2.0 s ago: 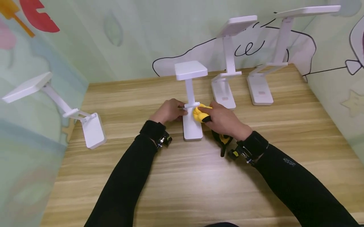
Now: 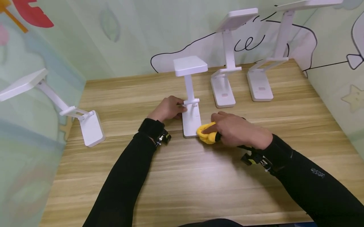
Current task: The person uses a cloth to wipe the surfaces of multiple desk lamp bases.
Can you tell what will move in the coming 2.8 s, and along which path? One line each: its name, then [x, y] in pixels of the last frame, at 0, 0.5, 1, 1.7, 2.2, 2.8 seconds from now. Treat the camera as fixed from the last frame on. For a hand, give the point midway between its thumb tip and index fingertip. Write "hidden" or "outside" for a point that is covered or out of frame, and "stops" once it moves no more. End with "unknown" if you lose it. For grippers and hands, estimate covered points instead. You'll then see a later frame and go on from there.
yellow and black cloth: [207, 134] [180, 143] [197, 144] [202, 115] [209, 125] [208, 125]
right hand: [215, 132] [188, 140] [203, 146] [206, 117] [210, 125] [209, 119]

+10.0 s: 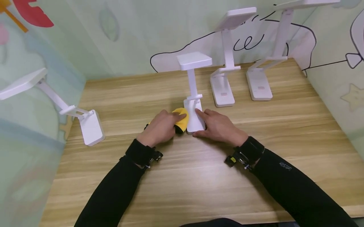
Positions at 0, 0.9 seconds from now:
right hand: [199, 122] [202, 105]

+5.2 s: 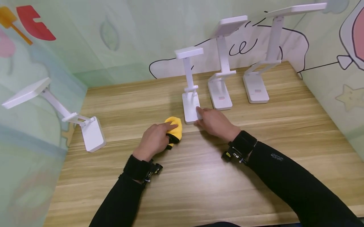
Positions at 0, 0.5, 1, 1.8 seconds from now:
yellow and black cloth: [174, 130] [174, 130] [175, 129] [200, 122]
white folding desk lamp: [191, 86] [188, 77] stops
left hand: [175, 130] [175, 130] [177, 128] [200, 117]
right hand: [200, 115] [198, 106] [203, 111] [201, 118]

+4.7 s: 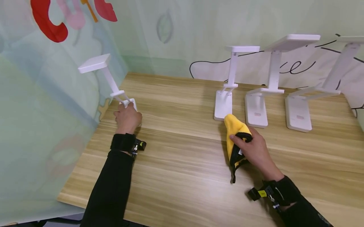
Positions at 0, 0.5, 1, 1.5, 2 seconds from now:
white folding desk lamp: [115, 90] [131, 89] [152, 91] [177, 99] [203, 109]
left hand: [139, 110] [153, 108] [171, 112] [193, 123] [205, 141]

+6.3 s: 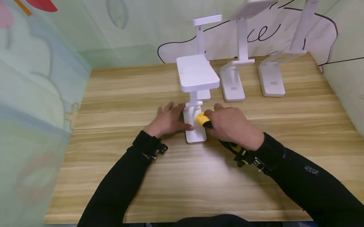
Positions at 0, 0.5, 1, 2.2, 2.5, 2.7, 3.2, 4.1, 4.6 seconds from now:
yellow and black cloth: [204, 120] [199, 116] [211, 114] [208, 122] [211, 125] [201, 118] [195, 123] [206, 138] [196, 150]
right hand: [210, 124] [207, 118] [215, 115] [213, 129] [216, 129] [210, 122] [204, 127] [213, 140] [203, 153]

